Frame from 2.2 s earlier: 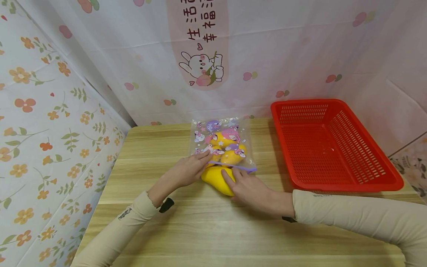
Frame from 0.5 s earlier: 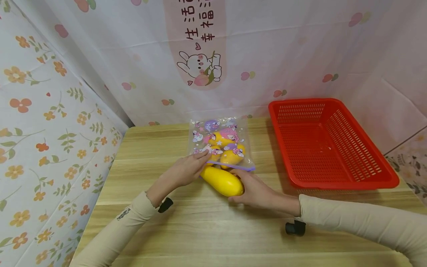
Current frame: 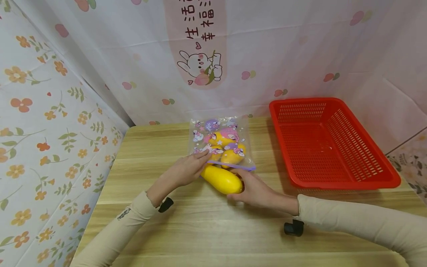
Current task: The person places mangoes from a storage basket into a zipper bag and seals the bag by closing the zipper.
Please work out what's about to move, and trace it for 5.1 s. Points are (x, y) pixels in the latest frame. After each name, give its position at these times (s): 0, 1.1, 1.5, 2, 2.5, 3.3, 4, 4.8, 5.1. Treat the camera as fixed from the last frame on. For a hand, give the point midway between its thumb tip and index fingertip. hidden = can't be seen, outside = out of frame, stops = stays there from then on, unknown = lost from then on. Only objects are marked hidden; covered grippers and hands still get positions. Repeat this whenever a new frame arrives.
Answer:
yellow mango: (222, 179) (222, 178) (219, 178) (217, 177) (215, 179) (215, 179) (217, 176) (216, 169) (215, 167)
right hand: (229, 185) (229, 182) (228, 186) (227, 185) (226, 183) (224, 184) (224, 180) (222, 174) (222, 172)

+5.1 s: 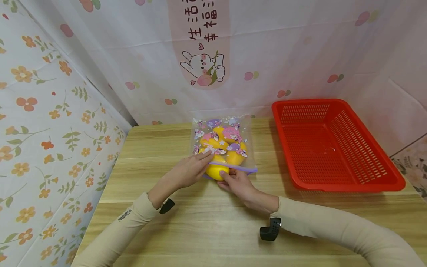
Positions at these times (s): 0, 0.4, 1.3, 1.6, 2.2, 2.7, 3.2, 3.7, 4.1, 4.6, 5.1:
yellow mango: (217, 168) (217, 169) (214, 166) (214, 165) (213, 163) (211, 163) (209, 161) stops
left hand: (214, 162) (214, 162) (213, 162) (213, 162) (213, 163) (211, 166) (203, 170) (190, 169) (190, 170) stops
right hand: (224, 173) (224, 175) (222, 171) (221, 171) (221, 169) (221, 170) (220, 181) (221, 189) (219, 188) (214, 187) (207, 181)

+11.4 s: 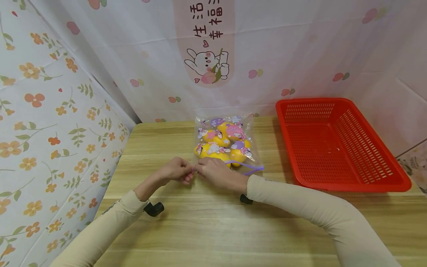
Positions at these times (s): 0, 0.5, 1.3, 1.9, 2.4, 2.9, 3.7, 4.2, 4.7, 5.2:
right hand: (199, 173) (199, 173) (199, 173) (199, 173) (204, 172) (208, 172) (213, 170) (216, 171) (218, 172) (220, 171)

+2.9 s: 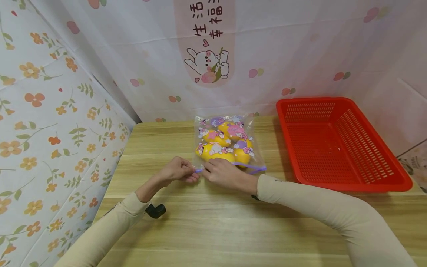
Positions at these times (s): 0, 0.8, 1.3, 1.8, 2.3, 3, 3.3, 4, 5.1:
right hand: (208, 171) (213, 170) (216, 171) (218, 171) (220, 171) (221, 172) stops

